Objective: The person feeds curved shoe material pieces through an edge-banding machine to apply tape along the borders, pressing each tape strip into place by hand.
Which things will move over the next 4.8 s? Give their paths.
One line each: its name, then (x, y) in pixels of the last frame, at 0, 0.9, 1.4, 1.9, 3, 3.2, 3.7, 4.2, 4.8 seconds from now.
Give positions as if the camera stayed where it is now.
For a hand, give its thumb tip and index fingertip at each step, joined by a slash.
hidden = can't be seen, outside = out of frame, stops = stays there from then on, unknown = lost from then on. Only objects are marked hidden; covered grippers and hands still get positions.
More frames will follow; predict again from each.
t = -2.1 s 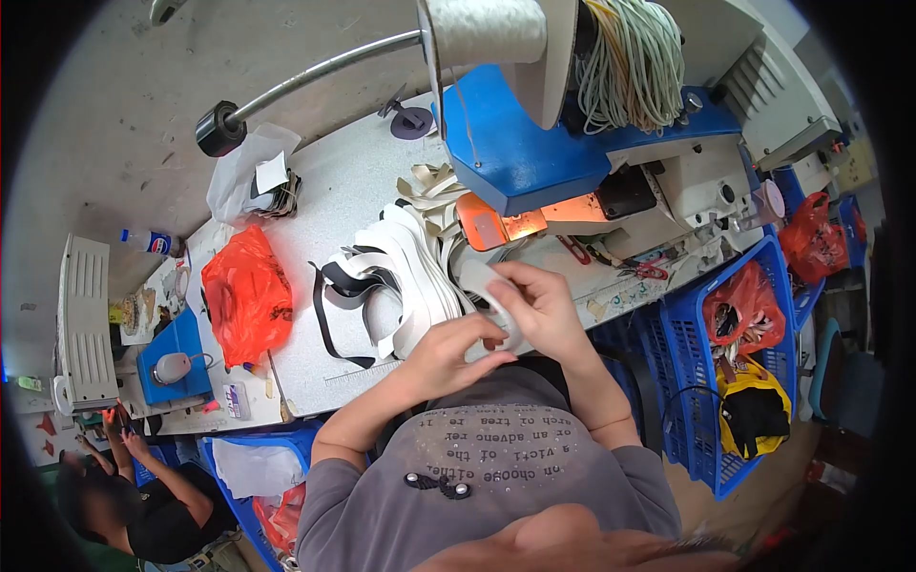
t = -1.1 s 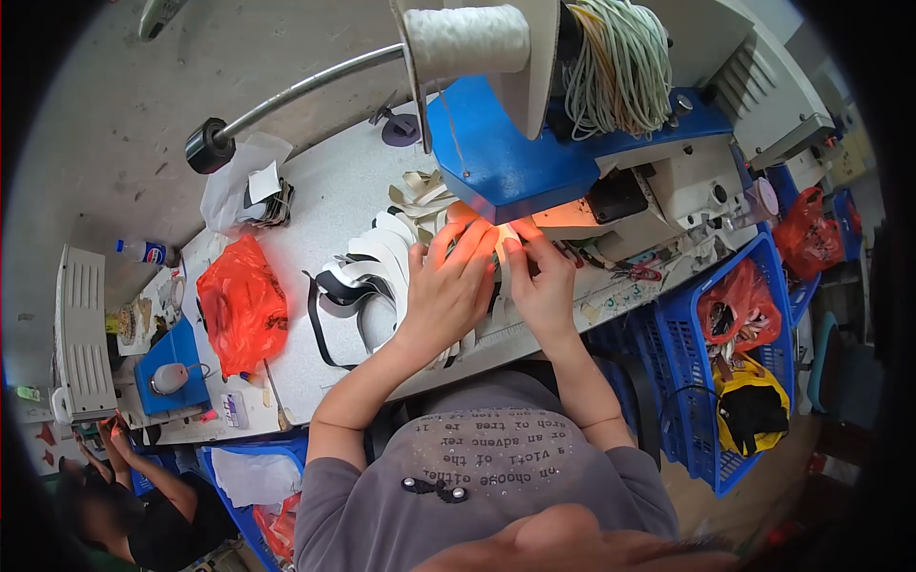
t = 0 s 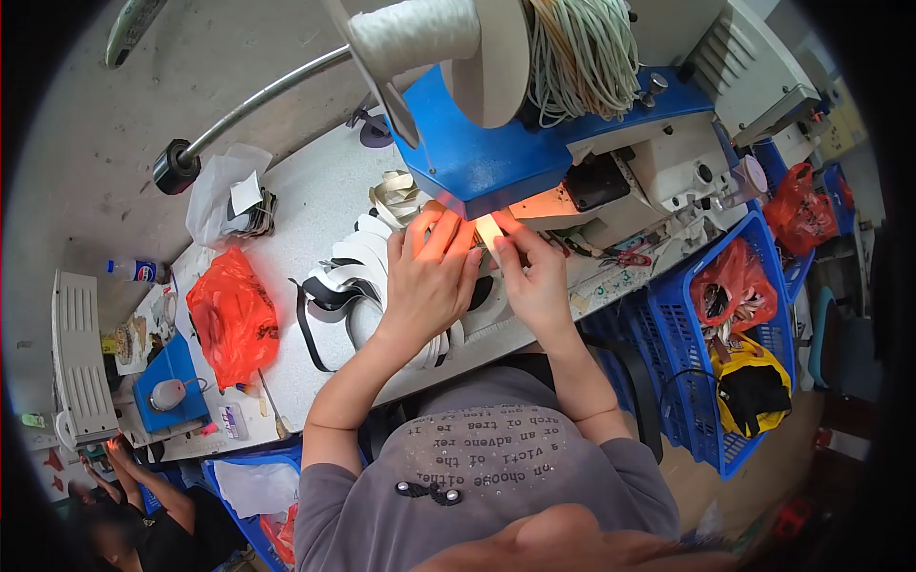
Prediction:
white curved shoe material strip: (488, 232) (486, 239) (482, 229) (403, 190) hidden hidden hidden hidden hidden
white curved shoe material strip: hidden hidden hidden hidden (463, 298) (491, 260) (484, 245) (484, 250) (483, 240)
left hand: (472, 253)/(466, 229) (470, 251)/(466, 227) (465, 254)/(465, 227) (418, 217)/(415, 205) (494, 352)/(471, 342) (487, 313)/(474, 288) (476, 277)/(474, 238) (466, 262)/(469, 228) (469, 259)/(465, 227)
right hand: (496, 239)/(493, 216) (500, 229)/(494, 210) (492, 232)/(488, 212) (494, 237)/(490, 218) (472, 291)/(460, 274) (506, 255)/(498, 230) (499, 246)/(488, 218) (492, 241)/(489, 212) (487, 249)/(488, 215)

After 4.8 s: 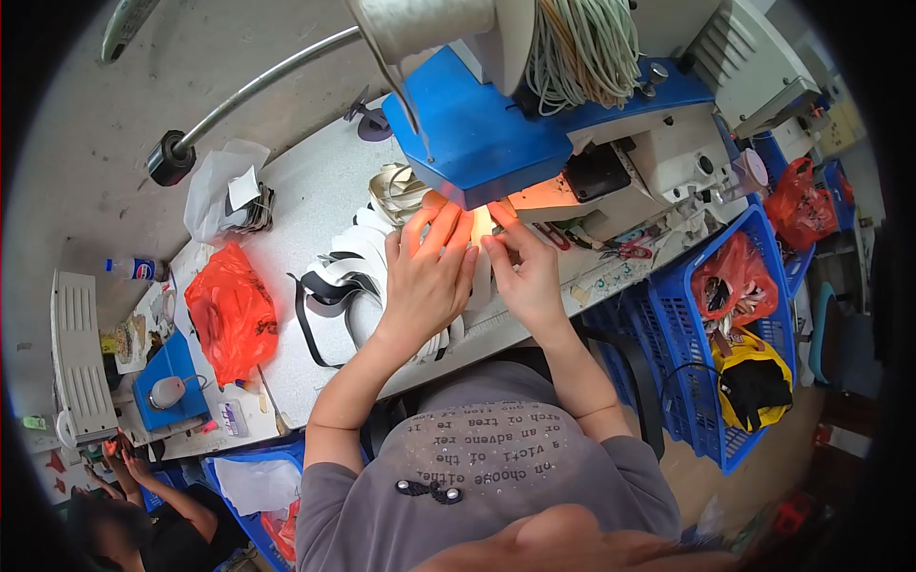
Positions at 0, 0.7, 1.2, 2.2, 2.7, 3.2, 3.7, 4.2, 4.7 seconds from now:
white curved shoe material strip: (482, 232) (488, 220) (488, 235) (404, 185) hidden hidden hidden hidden hidden
white curved shoe material strip: hidden hidden hidden hidden hidden (408, 293) (424, 286) (495, 257) (486, 242)
left hand: (469, 250)/(464, 219) (471, 244)/(466, 215) (470, 244)/(465, 217) (434, 212)/(433, 198) (393, 266)/(374, 265) (393, 264)/(380, 269) (452, 322)/(434, 318) (502, 303)/(488, 278) (481, 274)/(475, 232)
right hand: (486, 240)/(487, 206) (504, 219)/(495, 208) (500, 220)/(493, 201) (494, 223)/(488, 203) (465, 278)/(458, 268) (446, 291)/(440, 283) (446, 279)/(443, 278) (499, 241)/(495, 218) (495, 231)/(490, 207)

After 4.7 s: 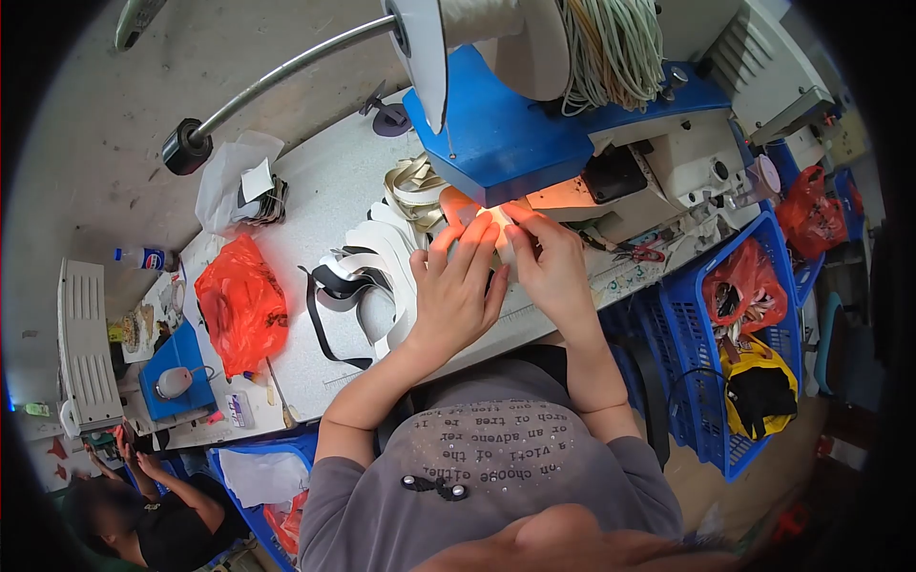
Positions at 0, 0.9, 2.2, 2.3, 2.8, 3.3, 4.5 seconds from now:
white curved shoe material strip: (502, 240) (501, 229) (506, 216) (505, 219) (501, 227) (435, 194) hidden
left hand: (496, 272)/(491, 230) (486, 252)/(482, 213) (489, 241)/(485, 216) (489, 241)/(485, 217) (484, 242)/(482, 217) (476, 233)/(473, 215) (410, 278)/(391, 275)
right hand: (511, 230)/(507, 206) (503, 230)/(504, 204) (521, 215)/(508, 200) (520, 216)/(509, 198) (511, 221)/(507, 201) (509, 222)/(503, 200) (431, 307)/(451, 274)

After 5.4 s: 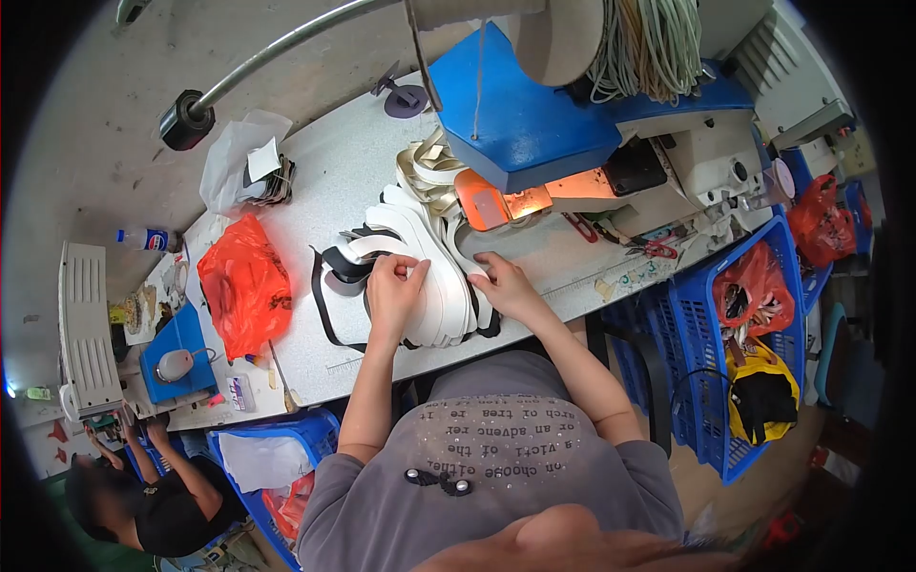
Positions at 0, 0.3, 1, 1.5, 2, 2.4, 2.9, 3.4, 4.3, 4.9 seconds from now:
white curved shoe material strip: (437, 276) (433, 274) (429, 268) (468, 269) (517, 218) (518, 221) (516, 218) (516, 213) (522, 210) (523, 208)
left hand: (425, 266)/(408, 263) (419, 263)/(405, 258) (407, 248)/(402, 240) (518, 342)/(527, 330) (500, 255)/(505, 217) (497, 244)/(501, 208) (495, 241)/(501, 202) (500, 237)/(495, 198) (506, 231)/(501, 200) (506, 230)/(499, 201)
right hand: (467, 277)/(475, 260) (476, 273)/(484, 252) (459, 288)/(461, 277) (498, 286)/(483, 261) (532, 224)/(529, 199) (523, 223)/(520, 196) (520, 221)/(521, 191) (518, 223)/(523, 188) (534, 215)/(523, 190) (539, 204)/(524, 188)

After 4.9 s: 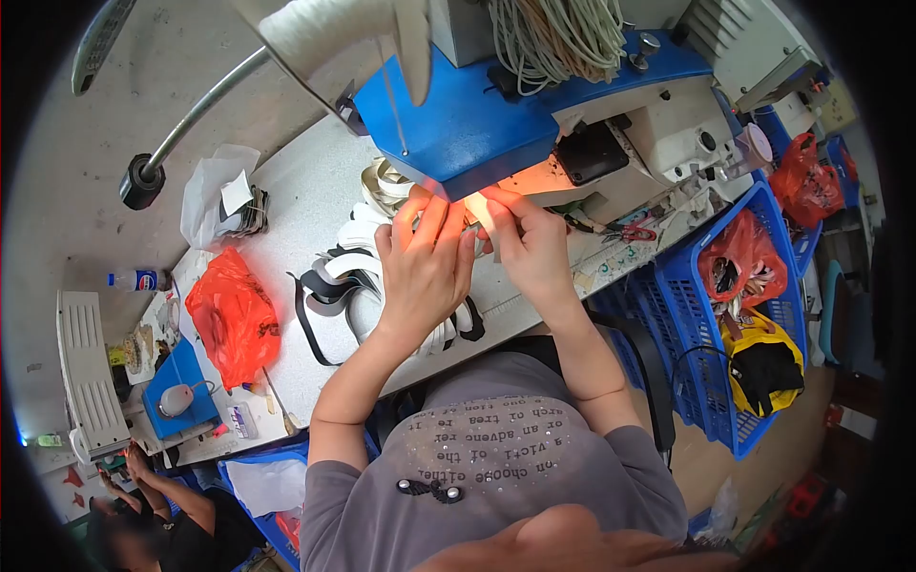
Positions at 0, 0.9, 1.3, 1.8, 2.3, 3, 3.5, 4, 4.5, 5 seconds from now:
white curved shoe material strip: (479, 212) (407, 201) hidden hidden hidden hidden hidden hidden hidden hidden
white curved shoe material strip: hidden hidden hidden (402, 283) (446, 258) (471, 228) (471, 221) stops
left hand: (464, 236)/(454, 208) (453, 231)/(451, 214) (373, 207)/(370, 205) (386, 259)/(375, 252) (480, 327)/(482, 299) (461, 256)/(458, 218) (452, 245)/(450, 207) (457, 243)/(453, 210) (460, 235)/(454, 206) (460, 235)/(453, 205)
right hand: (495, 206)/(479, 191) (483, 213)/(474, 192) (480, 239)/(471, 226) (448, 285)/(448, 279) (467, 255)/(459, 244) (481, 218)/(475, 196) (472, 221)/(476, 193) (475, 230)/(477, 199) (490, 210)/(480, 194) (492, 207)/(483, 190)

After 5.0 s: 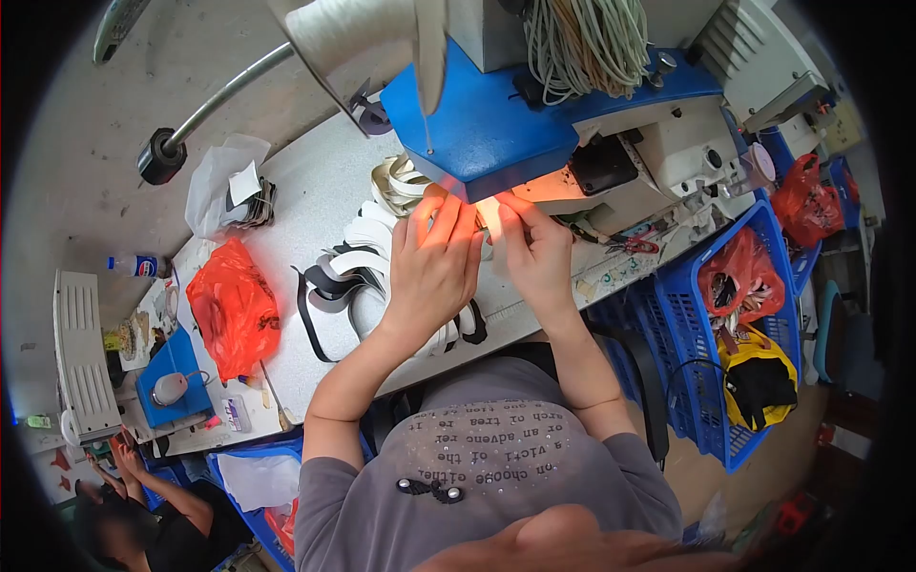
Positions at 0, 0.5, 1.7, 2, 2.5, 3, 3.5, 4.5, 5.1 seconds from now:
white curved shoe material strip: hidden hidden (407, 286) (445, 266) (495, 239) (486, 233) (487, 224) (489, 212) (490, 222)
left hand: (472, 237)/(467, 207) (470, 239)/(465, 210) (387, 266)/(382, 260) (454, 316)/(455, 309) (468, 268)/(473, 228) (469, 252)/(472, 213) (469, 246)/(465, 212) (472, 239)/(470, 206) (471, 238)/(469, 208)
right hand: (505, 211)/(496, 194) (499, 214)/(490, 194) (453, 282)/(450, 272) (444, 277)/(448, 269) (500, 250)/(502, 211) (493, 216)/(488, 195) (492, 222)/(491, 196) (501, 207)/(496, 197) (503, 209)/(498, 192)

